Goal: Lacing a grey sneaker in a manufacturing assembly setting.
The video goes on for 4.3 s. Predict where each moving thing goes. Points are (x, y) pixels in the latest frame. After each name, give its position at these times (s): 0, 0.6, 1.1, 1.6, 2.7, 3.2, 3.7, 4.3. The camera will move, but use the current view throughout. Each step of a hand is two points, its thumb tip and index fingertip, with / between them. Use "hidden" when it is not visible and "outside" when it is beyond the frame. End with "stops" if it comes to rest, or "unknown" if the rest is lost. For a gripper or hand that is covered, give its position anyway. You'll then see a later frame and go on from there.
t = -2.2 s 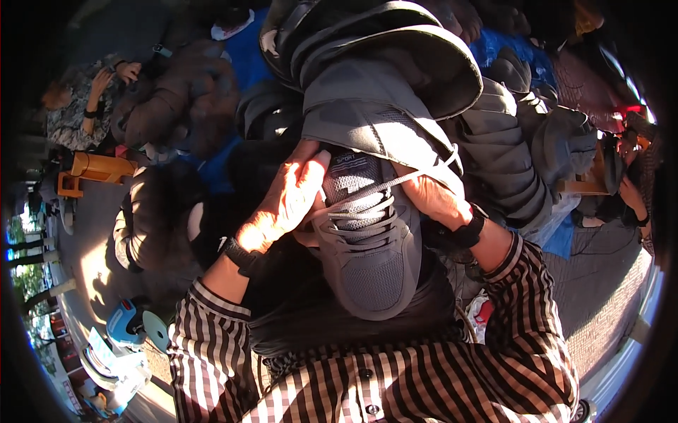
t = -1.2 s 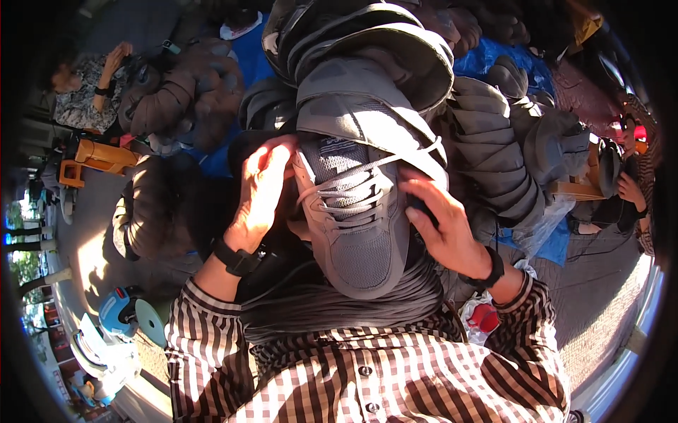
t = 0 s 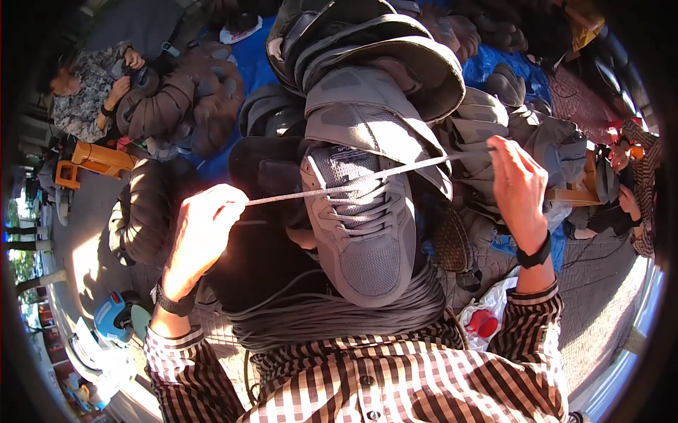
left hand: (239, 205)/(242, 203) (199, 204)/(202, 199) (328, 214)/(335, 194) (337, 202)/(334, 199) (337, 213)/(338, 204) (333, 220)/(330, 216) (333, 218)/(328, 214) (318, 213)/(318, 202)
right hand: (493, 154)/(494, 140) (518, 158)/(519, 151) (405, 215)/(395, 202) (381, 190)/(384, 183) (380, 205)/(379, 193) (378, 206)/(383, 195) (380, 206)/(380, 198) (405, 198)/(406, 201)

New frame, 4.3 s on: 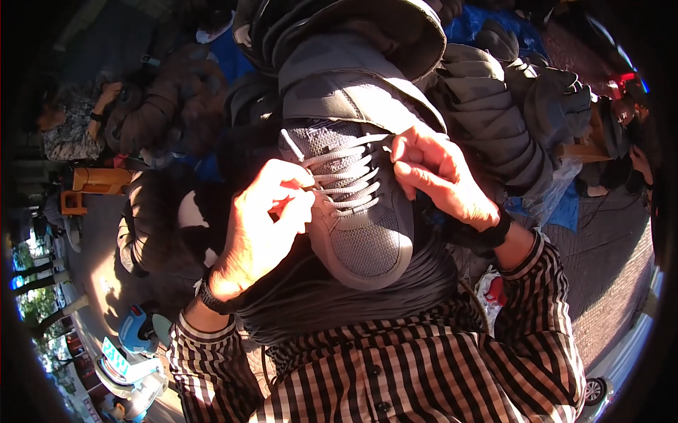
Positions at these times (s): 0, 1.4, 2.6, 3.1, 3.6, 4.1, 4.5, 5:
grey shoelace: (345, 178) (338, 172) (342, 173) (347, 175) (346, 171) (347, 165) (350, 162) (347, 156)
left hand: (306, 195)/(304, 185) (286, 171)/(284, 162) (290, 169)/(293, 162) (297, 172)/(298, 161) (305, 171)/(304, 162) (302, 165)/(304, 163) (290, 180)/(300, 168) (170, 234)/(178, 233)
right hand: (397, 167)/(398, 170) (382, 158)/(381, 158) (381, 144)/(387, 137) (388, 155)/(391, 147) (394, 141)/(392, 130) (413, 128)/(406, 117) (464, 142)/(457, 129) (521, 159)/(519, 156)

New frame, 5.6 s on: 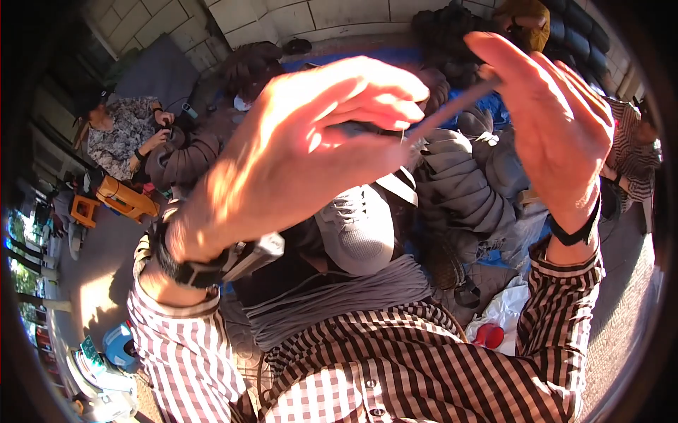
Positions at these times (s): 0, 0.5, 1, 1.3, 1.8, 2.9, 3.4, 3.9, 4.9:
grey shoelace: (349, 206) (374, 207) (326, 203) (341, 198) (342, 206) (343, 204) (342, 204) (351, 196) (346, 202)
left hand: (388, 149)/(403, 94) (354, 140)/(328, 158) (232, 240)/(236, 248) (314, 188)/(321, 191) (331, 185)/(331, 188) (332, 184)/(330, 184) (334, 182)/(335, 183) (332, 178)/(333, 176) (311, 200)/(312, 192)
right hand: (514, 79)/(489, 38) (430, 157)/(418, 121) (376, 196)/(369, 177) (374, 165)/(366, 154) (361, 178)/(352, 169) (361, 186)/(359, 176) (354, 187)/(356, 184) (407, 196)/(404, 194) (496, 238)/(496, 236)

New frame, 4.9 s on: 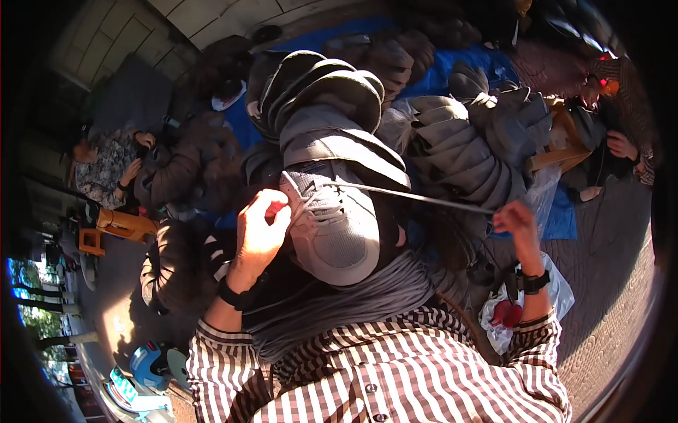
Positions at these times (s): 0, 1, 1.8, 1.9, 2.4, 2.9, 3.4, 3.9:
left hand: (283, 209)/(282, 201) (297, 202)/(302, 204) (307, 195)/(305, 194) (309, 194)/(308, 193) (311, 195)/(299, 195) (311, 192)/(304, 189) (296, 189)/(295, 180) (292, 233)/(288, 235)
right hand: (502, 214)/(502, 211) (347, 187)/(332, 173) (381, 176)/(382, 174) (380, 164)/(384, 164) (394, 152)/(397, 144) (415, 186)/(416, 181) (355, 190)/(345, 178) (369, 199)/(361, 180)

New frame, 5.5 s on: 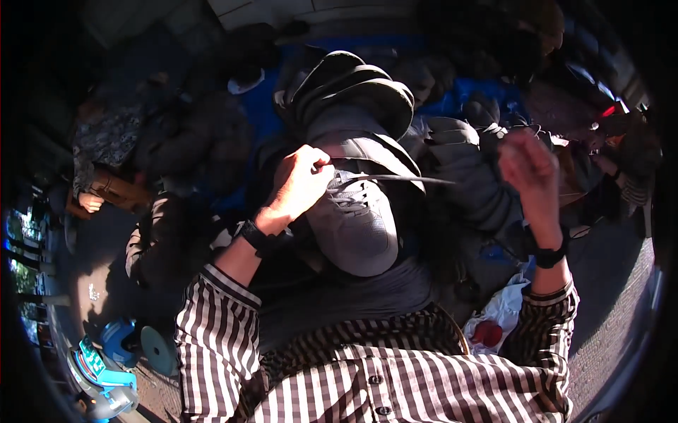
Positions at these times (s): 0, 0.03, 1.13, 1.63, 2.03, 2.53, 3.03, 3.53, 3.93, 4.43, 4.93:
grey shoelace: (353, 187) (357, 187) (350, 209) (350, 211) (353, 211) (354, 212) (357, 212) (359, 211) (358, 214) (357, 212) (359, 194)
left hand: (329, 167)/(327, 157) (330, 167)/(326, 158) (333, 177)/(340, 168) (334, 178)/(339, 168) (339, 178)/(339, 170) (339, 178)/(338, 169) (336, 178)/(338, 163) (337, 186)/(330, 165) (341, 197)/(334, 185) (343, 194)/(338, 179) (302, 183)/(306, 177)
right hand: (512, 140)/(505, 141) (489, 162)/(484, 161) (378, 192)/(370, 187) (375, 192)/(370, 187) (376, 192)/(373, 187) (368, 192)/(368, 187) (366, 190)/(364, 186) (376, 186)/(366, 180) (376, 193)/(369, 185) (364, 183)/(362, 176) (384, 158)/(380, 162)

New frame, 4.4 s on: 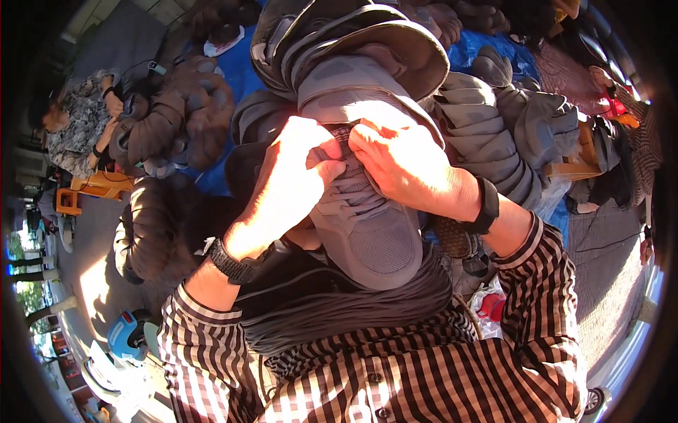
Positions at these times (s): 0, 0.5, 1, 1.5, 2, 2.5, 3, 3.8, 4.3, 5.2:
grey shoelace: (358, 192) (362, 174) (337, 181) (338, 177) (339, 180) (337, 192) (338, 194) (342, 181) (334, 187) (343, 185)
left hand: (340, 171)/(332, 151) (284, 164)/(289, 156) (184, 264)/(184, 259) (177, 278)/(179, 278) (178, 278)/(179, 271) (286, 205)/(288, 192) (286, 199)/(293, 203) (258, 168)/(275, 152) (283, 212)/(285, 198) (282, 199)/(281, 202)
right hand: (365, 155)/(362, 145) (396, 126)/(388, 130) (361, 145)/(361, 142) (380, 151)/(370, 135) (391, 164)/(386, 152) (386, 180)/(376, 161) (370, 173)/(376, 167) (373, 183)/(378, 175) (388, 160)/(373, 141) (389, 155)/(397, 154)

